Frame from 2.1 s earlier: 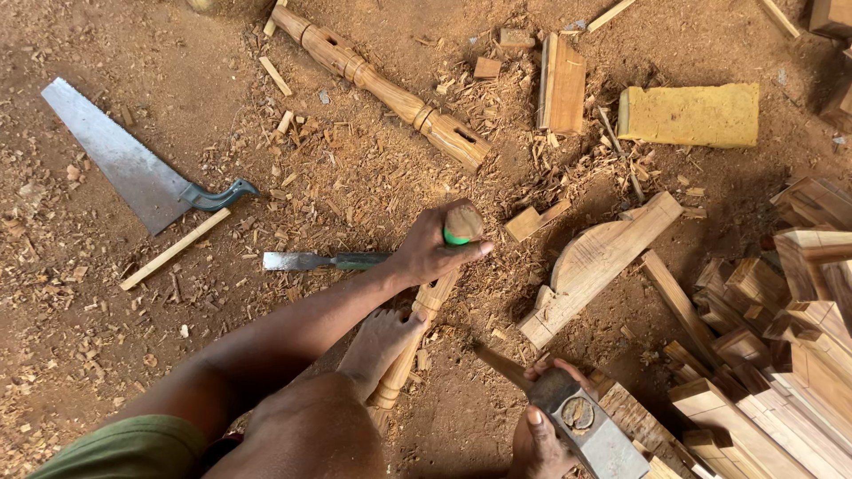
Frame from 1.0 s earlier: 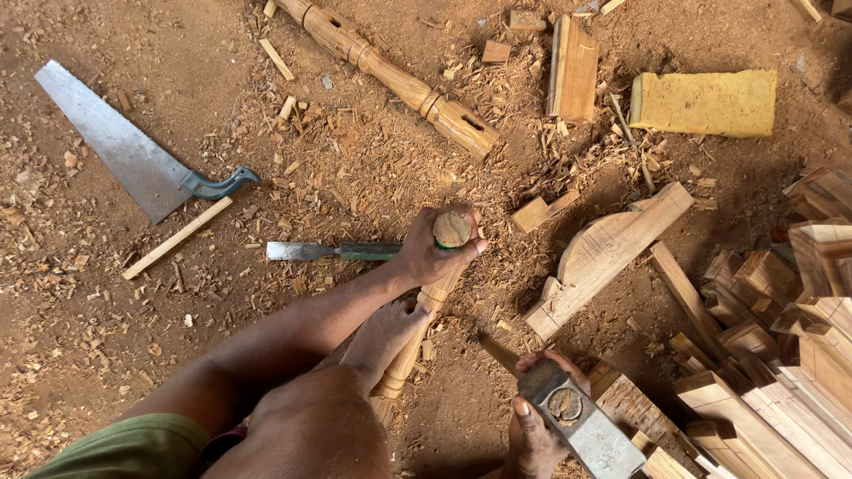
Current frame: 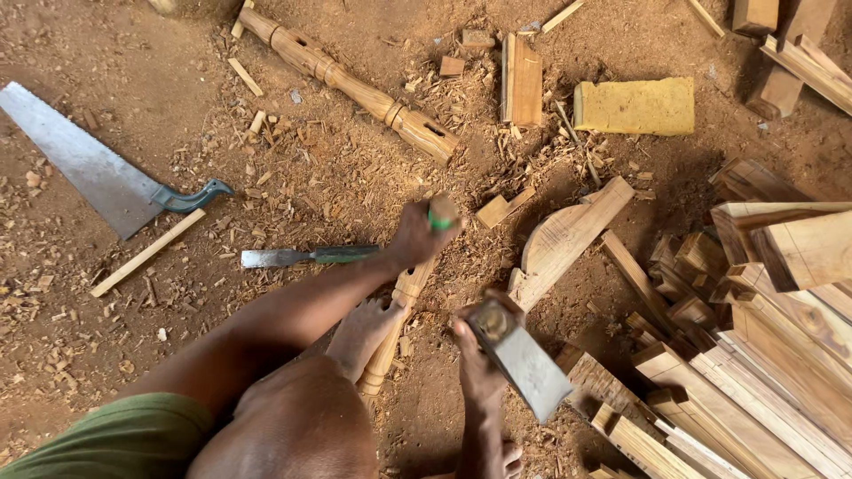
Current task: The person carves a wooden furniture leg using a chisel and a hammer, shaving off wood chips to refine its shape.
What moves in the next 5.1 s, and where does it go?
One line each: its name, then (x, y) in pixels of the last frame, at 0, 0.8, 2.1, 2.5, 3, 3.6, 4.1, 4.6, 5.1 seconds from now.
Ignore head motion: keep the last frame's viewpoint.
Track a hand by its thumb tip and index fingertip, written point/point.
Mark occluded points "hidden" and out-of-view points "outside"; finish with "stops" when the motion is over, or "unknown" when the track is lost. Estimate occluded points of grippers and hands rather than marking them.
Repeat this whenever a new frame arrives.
bright green-handled chisel: (439, 217) (400, 212) (361, 223) stops
dark green-handled narrow chisel: (328, 289) (328, 289) (371, 253) (450, 222) (464, 231) (468, 245) (463, 257) (449, 248) hidden
adze-style hammer with wooden handle: (513, 350) (536, 396) (570, 396) (560, 394) (556, 401) (548, 401) (533, 378) (492, 292) (496, 308)
left hand: (461, 216)/(453, 213) (415, 227)/(419, 213) (375, 266)/(373, 254) (462, 232)/(462, 220) (482, 248)/(474, 240) (491, 264)/(472, 255) (480, 278)/(476, 265) (459, 277)/(473, 260) (452, 280)/(468, 269)
right hand: (454, 323)/(470, 303) (491, 363)/(523, 335) (526, 361)/(548, 337) (516, 362)/(543, 337) (508, 369)/(540, 341) (503, 365)/(534, 338) (495, 334)/(524, 309) (444, 269)/(461, 260) (444, 266)/(452, 268)

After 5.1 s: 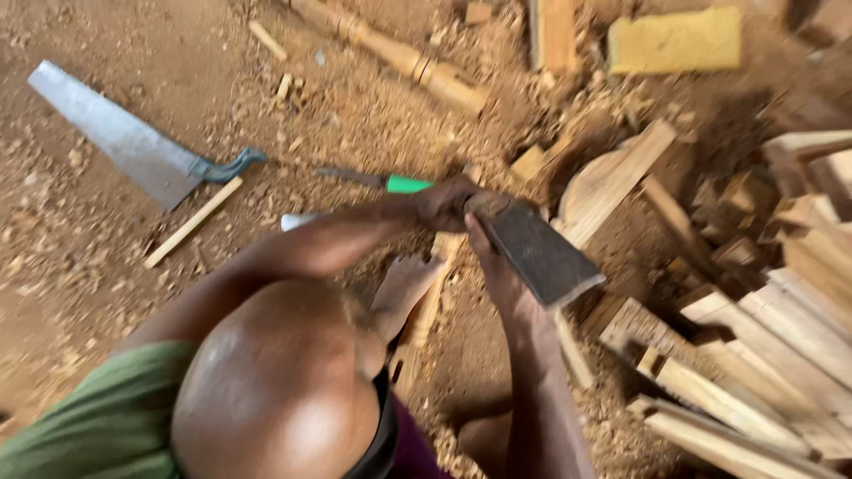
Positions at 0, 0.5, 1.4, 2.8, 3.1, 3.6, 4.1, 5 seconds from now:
dark green-handled narrow chisel: hidden hidden (504, 182) hidden hidden (459, 185) (459, 201) (472, 184)
adze-style hammer with wooden handle: (532, 249) (521, 224) (553, 330) (499, 209) (494, 224) (552, 299) (562, 325) (560, 334)
left hand: (482, 231)/(498, 219) (483, 222)/(498, 214) (528, 206)/(510, 197) (484, 203)/(497, 197) (460, 230)/(478, 206) (484, 190)/(468, 190) (485, 217)/(469, 213) (502, 207)/(486, 197)
right hand: (477, 209)/(485, 213) (474, 220)/(491, 211) (510, 289)/(548, 265) (449, 202)/(470, 212) (468, 200)/(453, 195) (495, 259)/(501, 259) (513, 290)/(555, 263) (511, 297)/(553, 274)

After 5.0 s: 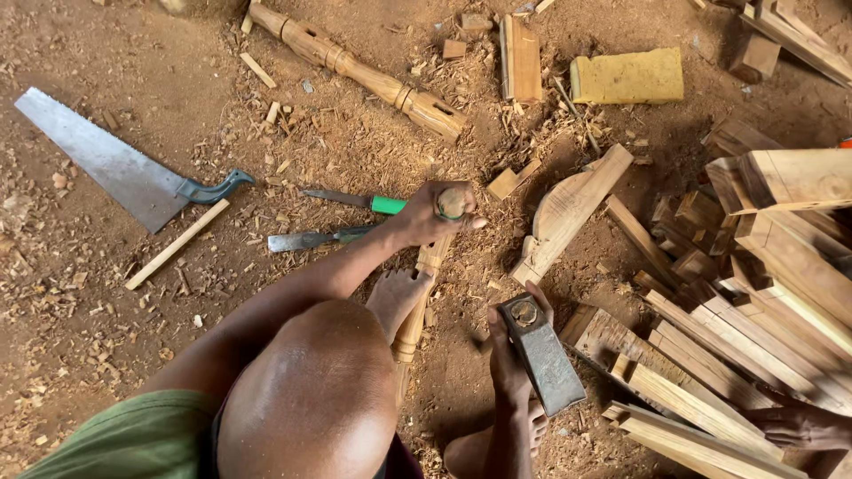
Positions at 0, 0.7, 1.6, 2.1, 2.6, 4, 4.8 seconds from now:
bright green-handled chisel: (371, 204) (371, 204) (371, 204) (371, 204) (371, 204) (402, 196) (464, 186)
dark green-handled narrow chisel: (451, 206) (442, 234) (448, 222) (448, 208) (432, 213) (368, 280) (368, 280)
adze-style hammer with wooden handle: (538, 346) (483, 269) (524, 331) (538, 268) (496, 288) (585, 369) (591, 371)
left hand: (480, 227)/(464, 218) (461, 253)/(459, 245) (476, 241)/(459, 232) (473, 227)/(461, 223) (453, 209)/(447, 216) (393, 209)/(402, 178) (481, 196)/(474, 181)
right hand: (492, 312)/(529, 289) (447, 249)/(460, 231) (477, 297)/(519, 268) (469, 241)/(510, 199) (501, 250)/(471, 233) (549, 320)/(588, 304) (557, 326)/(592, 316)

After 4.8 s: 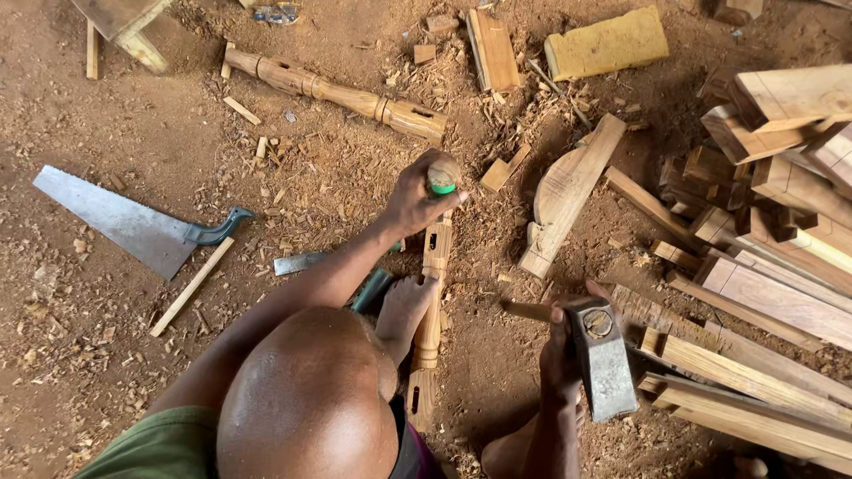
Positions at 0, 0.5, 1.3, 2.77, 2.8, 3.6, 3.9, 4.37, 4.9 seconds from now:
bright green-handled chisel: (441, 184) (428, 196) (421, 227) (431, 180) (433, 181) (435, 194) (434, 222) (431, 249) (420, 164)
adze-style hammer with wooden handle: (600, 349) (598, 346) (468, 244) (537, 323) (538, 327) (545, 340) (475, 247) (494, 259) (557, 339)
left hand: (462, 191)/(454, 179) (458, 206)/(445, 199) (427, 251)/(456, 231) (456, 169)/(454, 170) (457, 165)/(455, 165) (463, 198)/(452, 199) (455, 234)/(465, 212) (460, 254)/(452, 240) (451, 165)/(441, 171)
right hand: (558, 308)/(593, 292) (559, 304)/(593, 291) (428, 233)/(435, 217) (485, 291)/(526, 259) (490, 293)/(530, 262) (496, 306)/(538, 273) (439, 252)/(461, 219) (440, 247)/(446, 237) (510, 314)/(544, 281)

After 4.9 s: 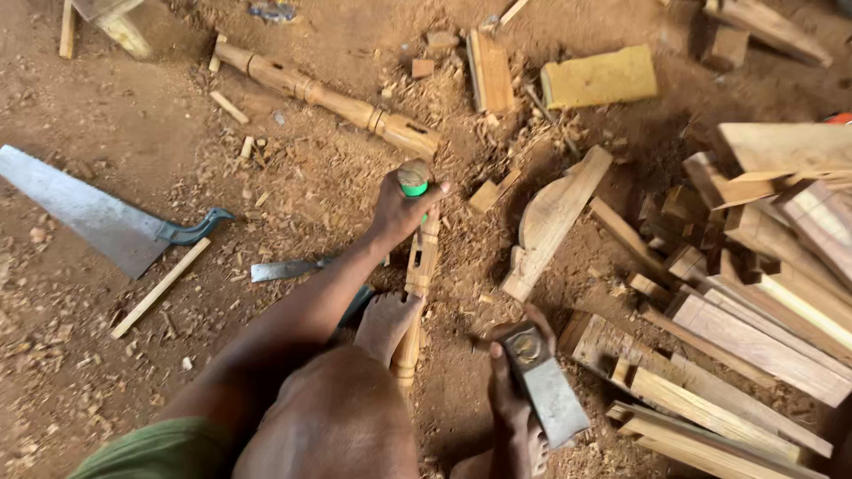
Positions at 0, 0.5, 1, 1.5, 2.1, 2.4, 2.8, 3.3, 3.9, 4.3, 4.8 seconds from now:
bright green-handled chisel: (415, 188) (419, 215) (409, 224) (411, 227) (423, 249) (428, 258) (435, 270) (419, 226) (415, 274) (412, 304) (409, 345)
adze-style hammer with wooden handle: (541, 377) (547, 385) (560, 387) (562, 391) (452, 250) (461, 260) (513, 359) (552, 390) (482, 262) (462, 268) (530, 370)
left hand: (446, 191)/(435, 196) (451, 223)/(439, 220) (436, 226)/(427, 226) (439, 231)/(430, 231) (442, 271)/(439, 247) (449, 273)/(449, 253) (453, 280)/(451, 273) (446, 234)/(435, 232) (449, 265)/(455, 246) (454, 261)/(451, 224) (427, 360)/(424, 345)
right hand: (496, 348)/(531, 317) (506, 348)/(540, 320) (517, 351)/(554, 325) (520, 352)/(551, 327) (414, 255)/(435, 247) (421, 254)/(442, 246) (461, 332)/(485, 300) (502, 354)/(542, 324) (434, 265)/(463, 229) (425, 261)/(443, 241) (485, 339)/(510, 315)

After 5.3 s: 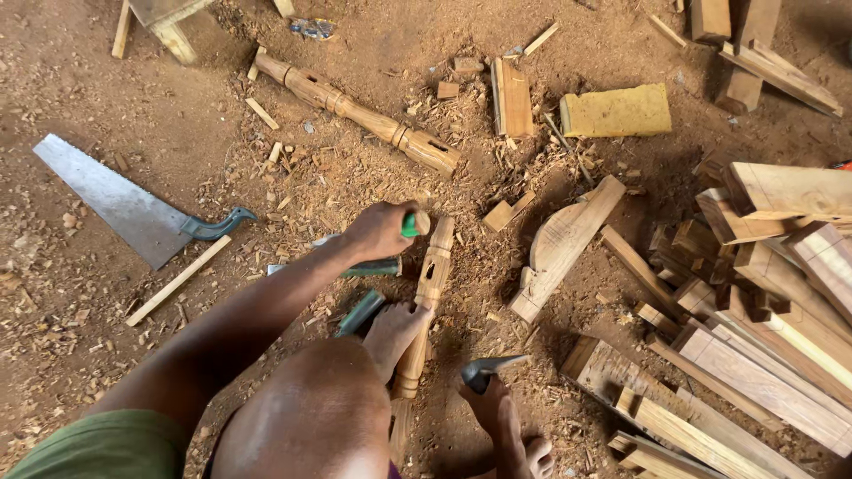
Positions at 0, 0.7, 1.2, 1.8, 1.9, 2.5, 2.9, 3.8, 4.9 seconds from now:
bright green-handled chisel: (406, 226) (386, 235) stops
adze-style hammer with wooden handle: (485, 373) (517, 419) stops
turned wooden furniture leg: (421, 326) (460, 356) (599, 424) (646, 470) (618, 440) (673, 462) (679, 477) (676, 466) (685, 458)
left hand: (412, 239)/(413, 224) (453, 203)/(472, 163) (554, 291)/(613, 247) (546, 298)/(592, 246) (542, 293)/(583, 240) (524, 279)/(557, 222) (529, 279)/(561, 220) (523, 262)/(551, 198) (552, 248)/(591, 212)
right hand: (459, 381)/(482, 381) (413, 341)/(440, 333) (491, 322)/(482, 311) (524, 322)/(504, 323) (504, 322)/(486, 328) (525, 322)/(501, 314) (537, 322)/(511, 315) (527, 318)/(505, 312) (522, 329)/(558, 329)

